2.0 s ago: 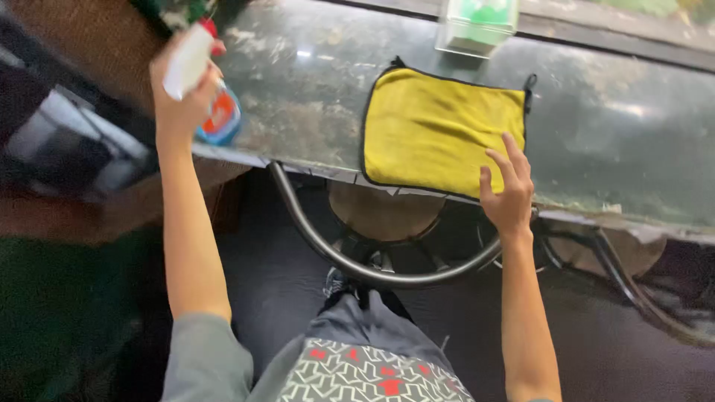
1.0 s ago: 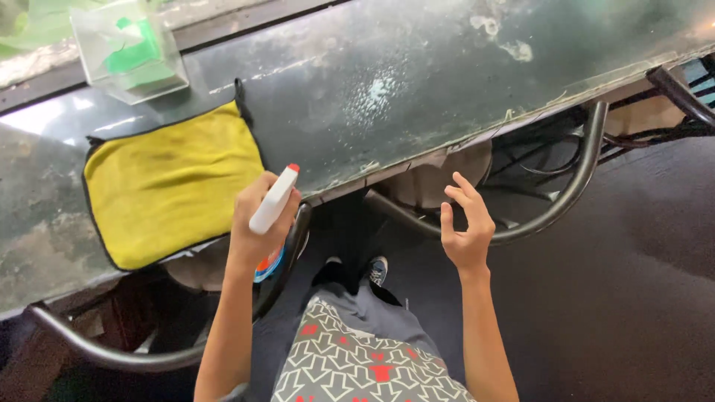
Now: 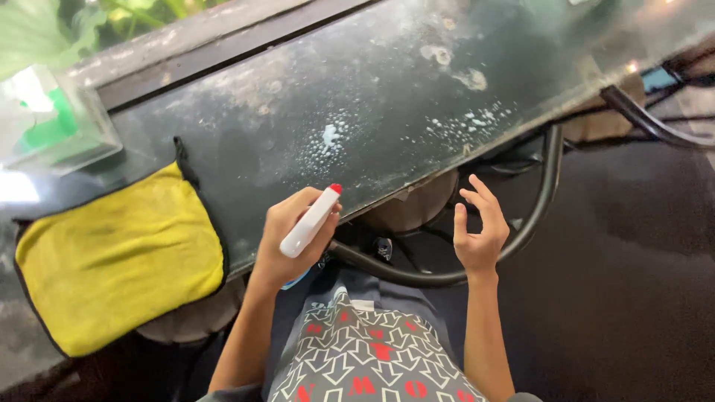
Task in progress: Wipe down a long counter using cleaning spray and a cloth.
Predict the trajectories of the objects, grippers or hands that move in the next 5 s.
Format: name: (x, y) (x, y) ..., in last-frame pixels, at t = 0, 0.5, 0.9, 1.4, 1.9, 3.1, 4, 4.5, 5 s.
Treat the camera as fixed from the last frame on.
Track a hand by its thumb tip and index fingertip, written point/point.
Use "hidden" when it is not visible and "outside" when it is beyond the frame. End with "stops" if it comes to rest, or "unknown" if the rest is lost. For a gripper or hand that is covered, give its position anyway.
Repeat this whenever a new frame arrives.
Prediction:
spray bottle with white trigger head: (302, 248) outside outside outside stops
yellow cloth with black trim: (121, 259) (121, 259) (121, 259) (120, 246) (226, 223) (295, 137) (336, 148) (328, 113) (397, 83)
left hand: (337, 214)/(338, 209) outside outside outside (174, 260)/(137, 228) (283, 162)/(244, 129) (333, 175)/(301, 131) (334, 131)/(298, 97) (392, 96)/(364, 53)
right hand: (462, 201)/(461, 191) (245, 244)/(232, 227) (106, 262)/(99, 236) (88, 268)/(82, 212) (216, 238)/(207, 181) (288, 134)/(297, 84) (343, 159)/(348, 106) (340, 98)/(344, 52) (411, 69)/(421, 25)

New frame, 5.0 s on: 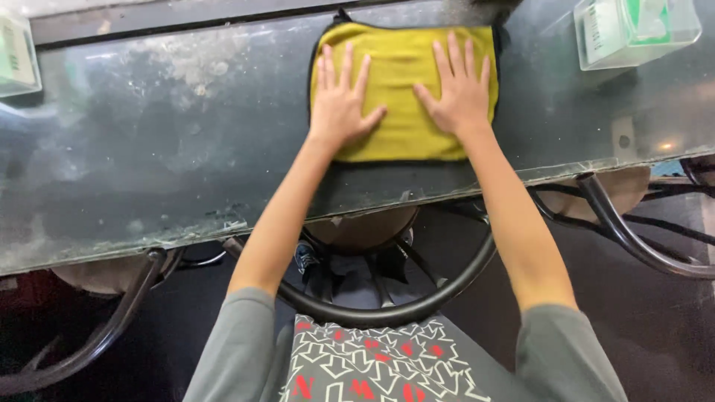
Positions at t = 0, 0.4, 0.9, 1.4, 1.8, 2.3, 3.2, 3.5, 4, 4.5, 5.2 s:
yellow cloth with black trim: (402, 94) (325, 139) (322, 97) (275, 117) (229, 176) (190, 145) (306, 124) (353, 105) (389, 113) (415, 151) (400, 111)
left hand: (388, 107)/(369, 55) (312, 156)/(280, 102) (306, 112)/(273, 63) (261, 129)/(217, 83) (214, 190)/(168, 146) (184, 157)/(138, 116) (294, 135)/(264, 84) (337, 120)/(317, 70) (372, 132)/(356, 80) (396, 170)/(386, 115) (378, 128)/(367, 76)
right hand: (414, 84)/(435, 40) (338, 152)/(350, 100) (334, 90)/(346, 41) (284, 116)/(290, 66) (238, 177)/(242, 122) (188, 151)/(185, 98) (317, 123)/(324, 80) (366, 94)/(379, 53) (403, 103)/(417, 65) (428, 150)/(445, 110) (401, 119)/(429, 65)

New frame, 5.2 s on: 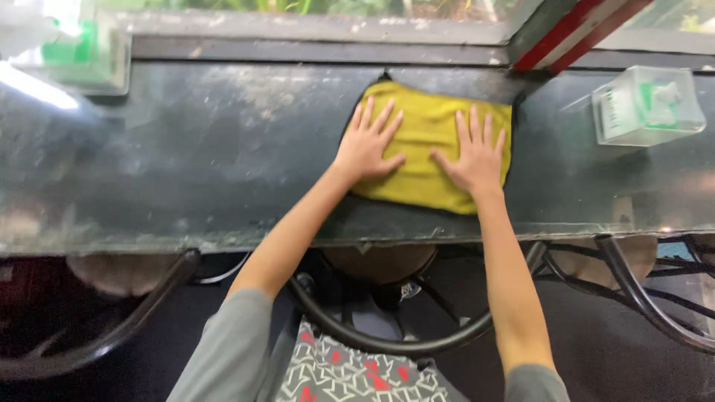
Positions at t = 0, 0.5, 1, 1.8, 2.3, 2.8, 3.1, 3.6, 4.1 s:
yellow cloth with black trim: (427, 147) (359, 144) (293, 155) (245, 164) (247, 164) (292, 158) (327, 141) (376, 137) (426, 137)
left hand: (405, 160)/(402, 114) (342, 153)/(328, 109) (272, 169)/(254, 127) (231, 179)/(208, 143) (241, 175)/(209, 135) (282, 171)/(259, 126) (318, 151)/(309, 109) (366, 150)/(361, 108) (415, 148)/(413, 106)
right hand: (428, 154)/(457, 112) (363, 147)/(380, 106) (297, 164)/(310, 115) (247, 168)/(254, 120) (249, 167)/(256, 123) (302, 162)/(310, 121) (340, 141)/(346, 106) (389, 135)/(398, 101) (440, 132)/(453, 100)

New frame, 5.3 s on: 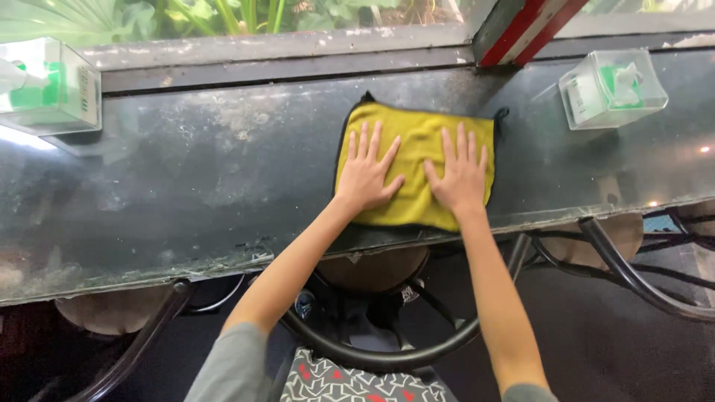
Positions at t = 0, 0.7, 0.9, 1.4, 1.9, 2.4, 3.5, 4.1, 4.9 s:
yellow cloth with black trim: (416, 168) (355, 158) (332, 156) (276, 185) (241, 165) (248, 165) (330, 185) (335, 179) (377, 141)
left hand: (404, 180)/(400, 139) (339, 168)/(333, 132) (317, 170)/(309, 134) (263, 204)/(247, 169) (222, 167)/(200, 137) (229, 165)/(211, 135) (317, 189)/(302, 156) (325, 190)/(305, 155) (365, 150)/(353, 114)
right hand: (426, 162)/(443, 130) (364, 152)/(382, 115) (341, 152)/(358, 113) (282, 174)/(289, 129) (250, 160)/(254, 118) (260, 163)/(262, 124) (342, 178)/(346, 142) (350, 170)/(354, 133) (395, 130)/(404, 99)

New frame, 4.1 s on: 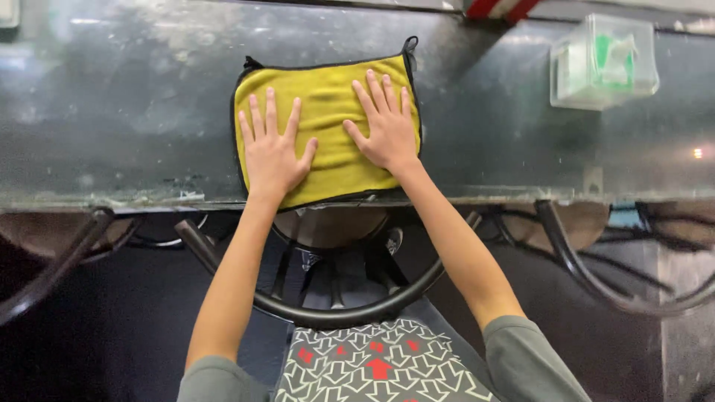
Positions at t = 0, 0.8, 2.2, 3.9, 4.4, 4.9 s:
yellow cloth with black trim: (327, 130) (377, 97) (384, 84) (395, 124) (400, 119) (406, 113)
left hand: (316, 140)/(299, 98) (364, 104)/(356, 63) (378, 85)/(371, 46) (385, 107)/(368, 92) unknown
right hand: (345, 122)/(354, 82) (398, 88)/(412, 56) (407, 69)/(420, 41) unknown

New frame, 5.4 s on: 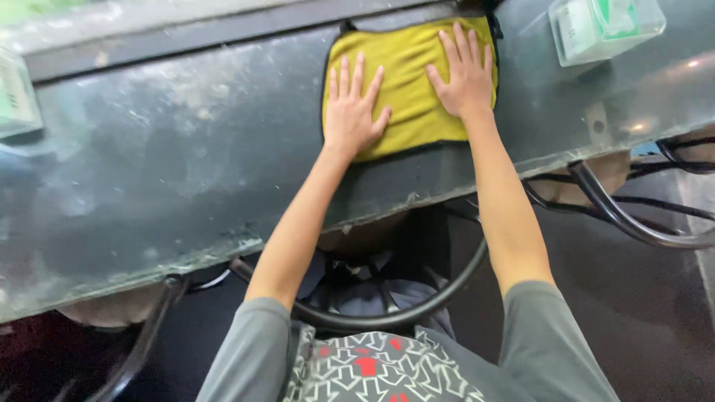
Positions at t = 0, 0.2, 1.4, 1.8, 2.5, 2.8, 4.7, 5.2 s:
yellow cloth with black trim: (409, 87) (402, 118) (228, 139) (253, 145) (321, 109) (337, 115) (381, 111) (394, 94)
left hand: (390, 109)/(382, 68) (384, 141)/(374, 97) (205, 149)/(180, 118) (239, 154)/(207, 114) (306, 115)/(289, 74) (323, 128)/(308, 85) (366, 114)/(347, 79) (381, 100)/(367, 59)
right hand: (428, 69)/(439, 33) (418, 105)/(430, 64) (243, 134)/(244, 78) (266, 139)/(274, 80) (335, 105)/(349, 60) (351, 111)/(367, 68) unknown

